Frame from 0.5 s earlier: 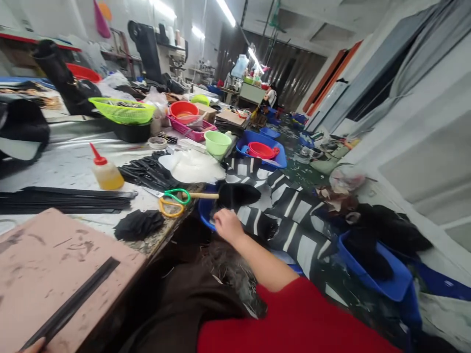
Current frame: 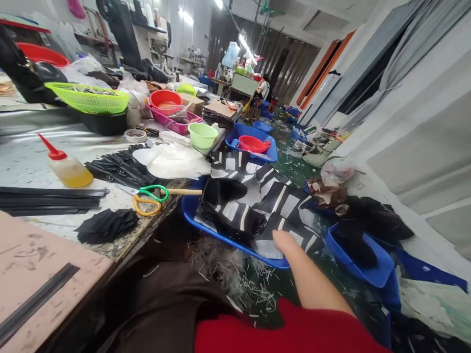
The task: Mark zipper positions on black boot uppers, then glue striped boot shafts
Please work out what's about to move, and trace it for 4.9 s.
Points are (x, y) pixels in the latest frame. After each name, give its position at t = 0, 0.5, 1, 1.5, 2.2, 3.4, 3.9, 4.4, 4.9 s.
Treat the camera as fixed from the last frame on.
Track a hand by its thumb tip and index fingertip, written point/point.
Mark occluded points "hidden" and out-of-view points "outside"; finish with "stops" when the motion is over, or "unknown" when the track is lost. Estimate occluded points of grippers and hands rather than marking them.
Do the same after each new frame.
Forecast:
black zipper: (35, 304) (35, 304) (35, 304) (35, 304) (35, 304) (81, 334) (67, 345) (73, 344) (73, 345)
black leather boot upper with white stripes: (293, 221) (212, 332) hidden outside outside outside outside outside outside
right hand: (278, 240)/(274, 236) (199, 275)/(205, 274) unknown

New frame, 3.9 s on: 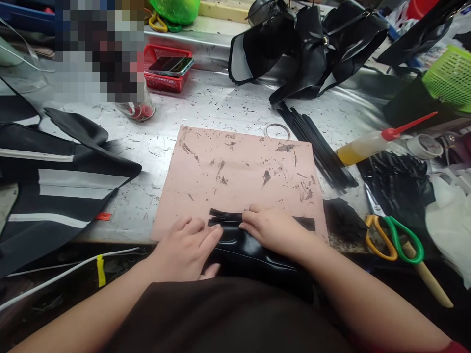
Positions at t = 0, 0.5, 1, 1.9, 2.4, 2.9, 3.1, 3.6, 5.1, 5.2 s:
black zipper: (262, 219) (261, 218) (260, 216) (261, 215) (258, 212) (257, 211) (254, 210) (257, 209) (297, 246) (313, 247)
black leather boot upper with white stripes: (254, 257) (258, 257) (261, 254) (267, 249) (267, 249) (266, 251) (263, 249) (265, 252) (316, 306) (330, 308)
scissors with orange and green handles: (388, 228) (388, 228) (388, 228) (388, 228) (388, 228) (388, 228) (388, 228) (388, 228) (394, 292) (400, 303)
left hand: (218, 257)/(222, 229) (241, 267)/(235, 223) (241, 266)/(246, 235) (257, 277)/(259, 233) (261, 264)/(261, 235) (253, 244)/(271, 237) (261, 242)/(275, 235) (278, 231)/(280, 232) (371, 250)/(342, 242) (392, 254)/(357, 246)
right hand: (241, 225)/(246, 227) (243, 224)/(249, 222) (264, 220)/(269, 226) (293, 224)/(301, 226) (293, 224)/(295, 228) (294, 225)/(294, 230) (294, 225)/(293, 229) (295, 225)/(297, 229) (433, 321)/(373, 260) outside/(370, 277)

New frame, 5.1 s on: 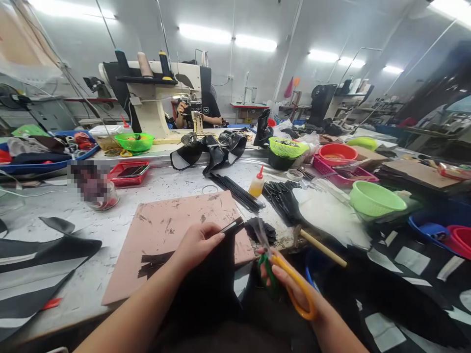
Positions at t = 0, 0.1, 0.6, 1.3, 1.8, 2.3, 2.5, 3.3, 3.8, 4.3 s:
black zipper: (193, 246) (199, 243) (223, 232) (239, 226) (240, 223) (240, 222) (240, 221) (244, 227) (247, 229) (243, 225)
black leather boot upper with white stripes: (210, 279) (216, 276) (233, 267) (240, 263) (241, 261) (240, 259) (240, 259) (248, 263) (249, 264) (245, 261)
scissors with orange and green handles: (275, 265) (272, 268) (278, 275) (287, 266) (286, 264) (279, 267) (278, 271) (286, 268) (283, 266) (281, 248)
left hand: (224, 234)/(223, 239) (230, 233)/(228, 238) (246, 224)/(244, 228) (254, 226)/(250, 229) (253, 223)/(249, 227) (250, 222)/(247, 226) (250, 221)/(247, 225) (261, 227)/(255, 231) (261, 229)/(256, 234) (259, 223)/(251, 226)
right hand: (271, 264)/(259, 249) (270, 271)/(254, 258) (274, 277)/(257, 264) (285, 269)/(267, 257) (282, 263)/(265, 255) (270, 267)/(264, 253) (268, 271)/(261, 255) (282, 263)/(262, 251) (278, 261)/(262, 254) (275, 237)/(265, 246)

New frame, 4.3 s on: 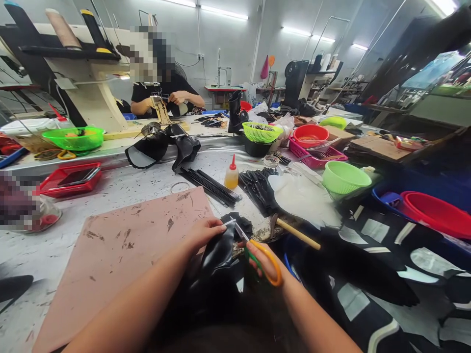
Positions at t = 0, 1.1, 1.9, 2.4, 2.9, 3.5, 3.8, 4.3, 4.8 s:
black zipper: (211, 232) (160, 285) (135, 312) (130, 334) (105, 305) (126, 267) (149, 281) (139, 297) (136, 298)
black leather boot upper with white stripes: (213, 275) (172, 341) outside outside outside (109, 250) (142, 257) stops
scissors with orange and green handles: (255, 250) (257, 226) stops
left hand: (228, 228)/(222, 231) (180, 277)/(190, 264) (156, 306)/(170, 294) (141, 350)/(155, 337) outside (54, 322)/(64, 319) (108, 312)/(109, 319) (116, 308)/(111, 319) (111, 309)/(119, 307)
right hand: (246, 241)/(239, 249) (179, 266)/(175, 269) (157, 295)/(150, 303) (219, 346)/(219, 328) (144, 343)/(181, 325) (148, 268)/(156, 255) (174, 273)/(181, 272) (108, 313)/(108, 315) (122, 309)/(118, 308)

